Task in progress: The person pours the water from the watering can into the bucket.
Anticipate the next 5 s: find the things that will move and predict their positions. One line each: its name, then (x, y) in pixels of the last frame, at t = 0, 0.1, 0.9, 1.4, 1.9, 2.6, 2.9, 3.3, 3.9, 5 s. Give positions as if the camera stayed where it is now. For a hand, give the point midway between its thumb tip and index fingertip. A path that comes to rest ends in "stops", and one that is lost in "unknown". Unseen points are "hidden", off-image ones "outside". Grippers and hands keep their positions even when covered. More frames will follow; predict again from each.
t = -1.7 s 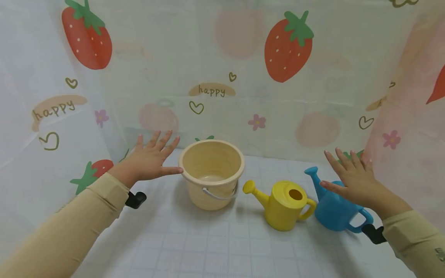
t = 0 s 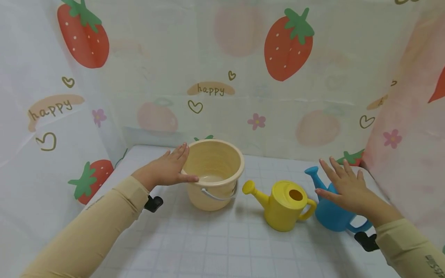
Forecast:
right hand: (308, 172) (308, 172) (308, 175) (301, 186) (297, 192) (295, 198) (297, 201) (298, 205) (296, 206) (299, 203)

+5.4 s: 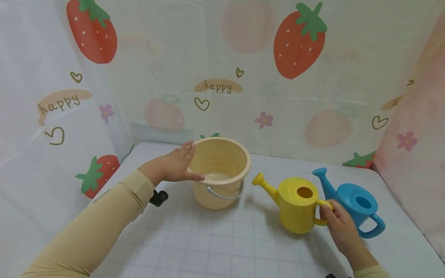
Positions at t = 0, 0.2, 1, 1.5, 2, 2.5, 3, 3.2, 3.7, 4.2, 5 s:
yellow watering can: (297, 205) (299, 203) (304, 184) (297, 171) (285, 158) (279, 151) stops
right hand: (311, 200) (313, 198) (320, 182) (313, 168) (301, 153) (294, 144) (290, 138) (287, 139) (286, 138) (283, 138) (281, 137)

